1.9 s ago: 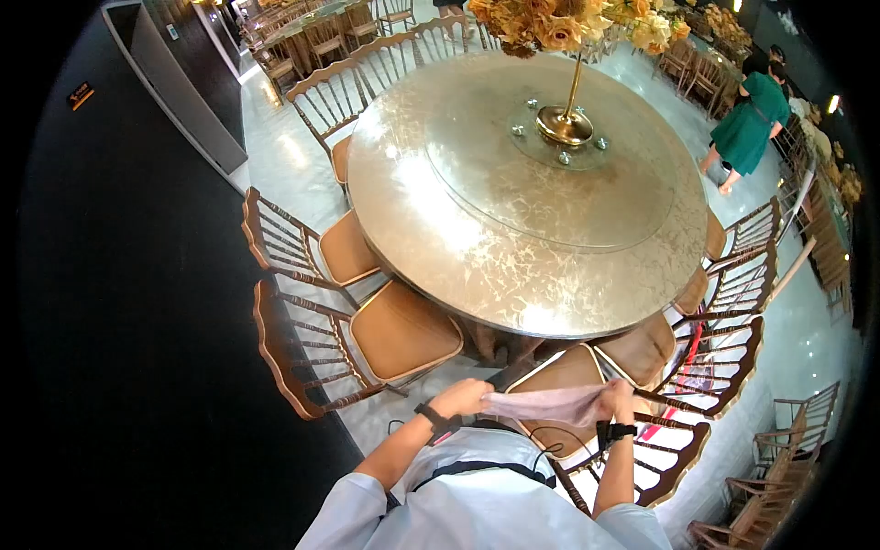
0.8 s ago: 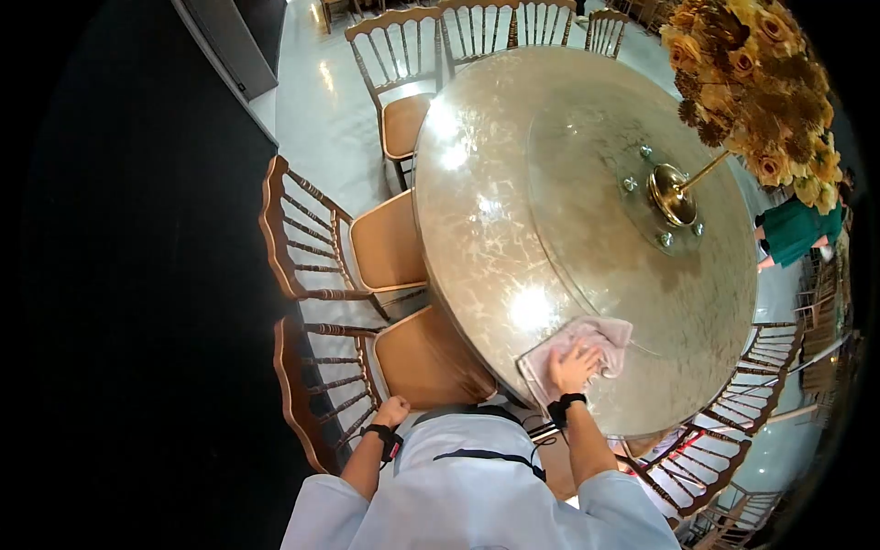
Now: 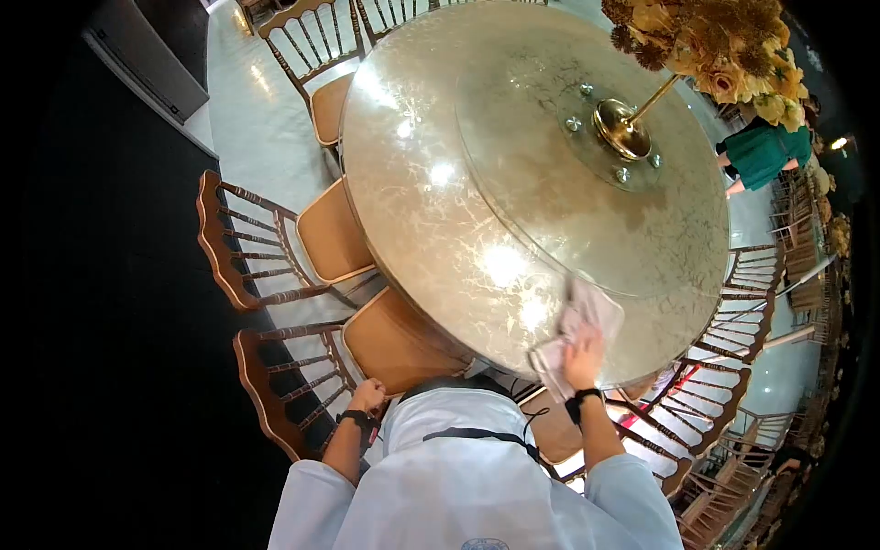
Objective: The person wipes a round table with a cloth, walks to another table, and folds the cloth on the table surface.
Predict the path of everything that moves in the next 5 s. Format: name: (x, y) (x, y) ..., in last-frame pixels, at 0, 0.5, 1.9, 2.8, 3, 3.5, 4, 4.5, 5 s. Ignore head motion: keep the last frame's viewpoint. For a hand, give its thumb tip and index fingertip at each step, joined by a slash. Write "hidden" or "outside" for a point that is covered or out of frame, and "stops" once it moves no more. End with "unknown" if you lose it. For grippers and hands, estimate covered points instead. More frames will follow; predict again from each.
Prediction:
pale pink cloth: (577, 337) (536, 311) stops
left hand: (382, 390)/(382, 390) (413, 360)/(412, 356) (526, 373)/(528, 354) (438, 251)/(436, 246) (430, 240)/(432, 237) (426, 246)/(428, 243) (418, 240)/(422, 236) stops
right hand: (567, 348)/(582, 326) (507, 315)/(525, 294) (502, 293)/(496, 281) (418, 388)/(423, 392) (419, 382)/(427, 391) (423, 373)/(432, 379) (422, 377)/(432, 388) (414, 376)/(420, 383) (413, 366)/(420, 371)

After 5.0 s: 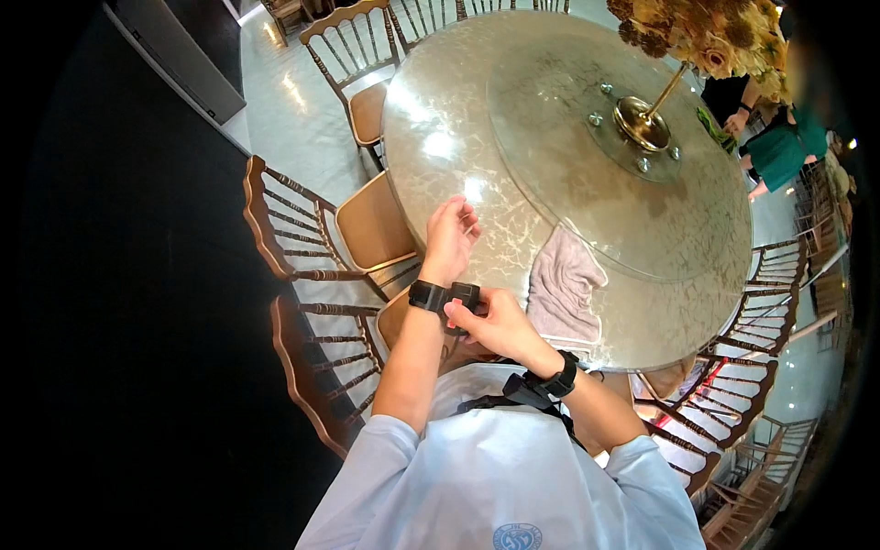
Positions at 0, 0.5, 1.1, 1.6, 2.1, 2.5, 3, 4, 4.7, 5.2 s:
left hand: (458, 200)/(461, 199) (480, 205)/(486, 203) (470, 195)/(473, 194) (477, 199)/(481, 200) (627, 319)/(621, 303) (626, 325)/(615, 320) (620, 321)/(611, 320) (402, 348)/(399, 347) (473, 264)/(476, 264) (506, 300)/(504, 291)
right hand: (449, 305)/(455, 317) (453, 303)/(461, 317) (460, 300)/(466, 313) (479, 291)/(482, 288) (626, 169)/(618, 164) (616, 178)/(612, 173) (595, 192)/(589, 184) (543, 295)/(559, 269) (451, 345)/(448, 342) (556, 306)/(565, 279)

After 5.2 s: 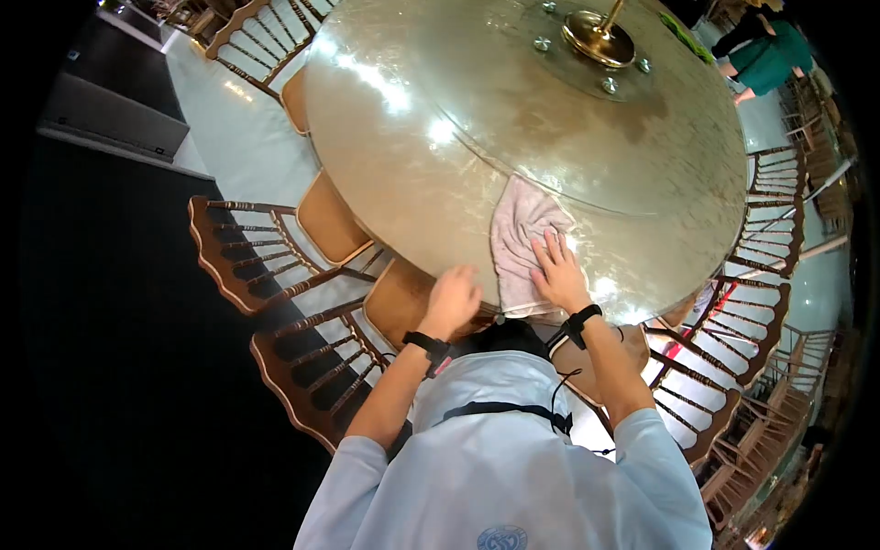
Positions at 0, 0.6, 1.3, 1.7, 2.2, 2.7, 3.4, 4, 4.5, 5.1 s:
pale pink cloth: (529, 247) (599, 273) (582, 248) (647, 277) (585, 269) (552, 257) (583, 271) (531, 260) (571, 264) (600, 277)
left hand: (473, 282)/(470, 271) (563, 315)/(561, 303) (544, 283)/(528, 246) (621, 306)/(630, 271) (536, 287)/(542, 260) (508, 292)/(500, 252) (545, 303)/(551, 266) (490, 294)/(469, 256) (538, 307)/(522, 262) (564, 316)/(563, 271)
right hand: (534, 272)/(537, 241) (613, 294)/(628, 268) (584, 259)/(596, 229) (648, 294)/(668, 275) (574, 282)/(588, 262) (562, 280)/(570, 251) (570, 298)/(599, 266) (526, 295)/(537, 255) (575, 283)/(596, 257) (605, 308)/(625, 280)

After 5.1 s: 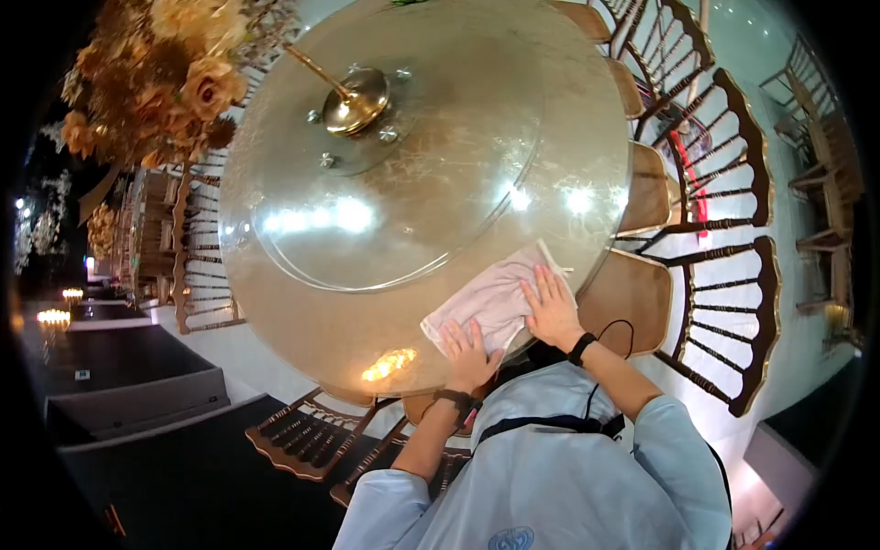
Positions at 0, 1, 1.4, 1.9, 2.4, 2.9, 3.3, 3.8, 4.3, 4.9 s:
pale pink cloth: (498, 302) (525, 238) (523, 226) (521, 213) (560, 208) (569, 228) (553, 254) (435, 331) (425, 345) (423, 346)
left hand: (502, 351)/(471, 320) (534, 283)/(497, 240) (535, 269)/(494, 228) (534, 258)/(493, 218) (563, 260)/(543, 221) (554, 276)/(561, 243) (538, 297)/(543, 269) (432, 371)/(420, 349) (460, 391)/(416, 368) (458, 396)/(419, 373)
right hand: (528, 319)/(524, 282) (553, 253)/(558, 217) (548, 235)/(555, 201) (546, 224)/(551, 190) (583, 219)/(593, 187) (590, 256)/(602, 224) (560, 290)/(577, 251) (448, 375)/(445, 333) (447, 381)/(427, 340) (448, 380)/(426, 337)

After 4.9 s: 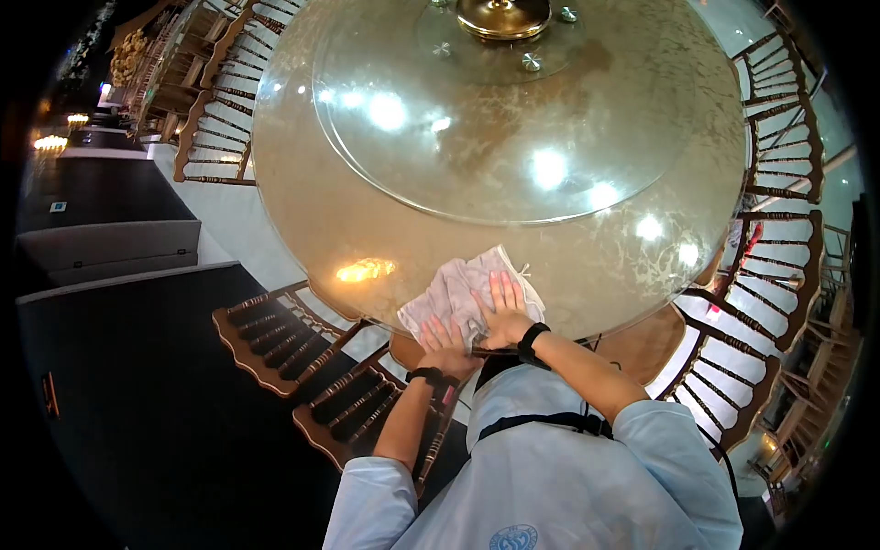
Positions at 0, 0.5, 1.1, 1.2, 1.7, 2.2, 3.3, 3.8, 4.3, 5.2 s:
pale pink cloth: (467, 298) (470, 299) (514, 364) (518, 385) (565, 474) (619, 531) (710, 530) (762, 492) (805, 452) hidden
left hand: (484, 365)/(447, 323) (471, 347)/(452, 318) (493, 401)/(490, 382) (496, 410)/(493, 391) (552, 490)/(561, 477) (612, 541)/(626, 526) (719, 527)/(722, 522) (766, 482)/(765, 479) (812, 442)/(811, 439) unknown
right hand: (482, 346)/(476, 291) (493, 324)/(481, 296) (535, 369)/(530, 359) (543, 386)/(541, 376) (578, 475)/(589, 454) (619, 533)/(628, 523) (706, 536)/(708, 531) (762, 501)/(767, 492) (803, 460)/(805, 450) unknown

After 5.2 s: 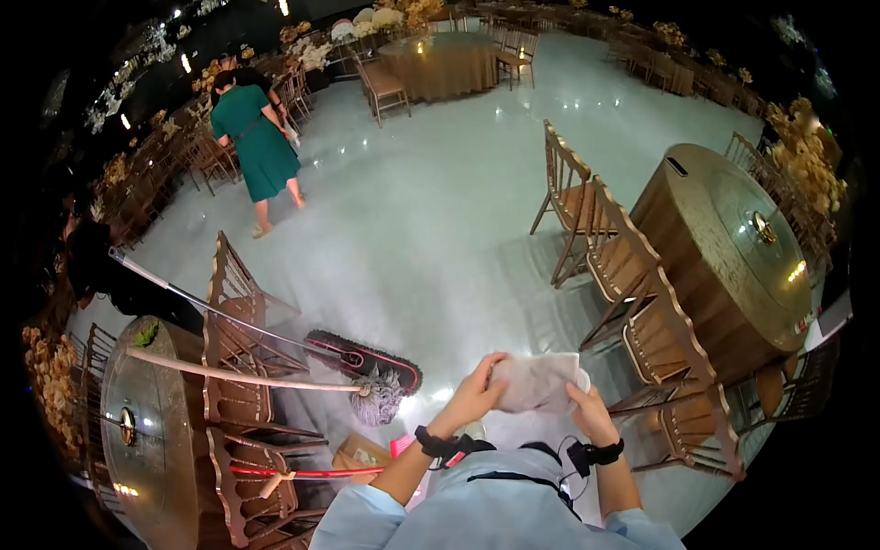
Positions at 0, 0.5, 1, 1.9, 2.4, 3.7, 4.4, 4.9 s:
pale pink cloth: (536, 382) (478, 283) (491, 175) (508, 104) (492, 90) (503, 57) (523, 47) (534, 40)
left hand: (505, 385)/(507, 360) (458, 277)/(441, 248) (488, 182)/(483, 174) (474, 110)/(473, 115) (465, 93)/(465, 92) (502, 55)/(501, 55) (525, 47)/(525, 45) (528, 40)/(530, 41)
right hand: (568, 384)/(560, 370) (516, 273)/(510, 271) (501, 174)/(498, 173) (536, 95)/(534, 99) (520, 84)/(521, 88) (505, 58)/(505, 60) (524, 48)/(524, 49) (535, 39)/(535, 40)

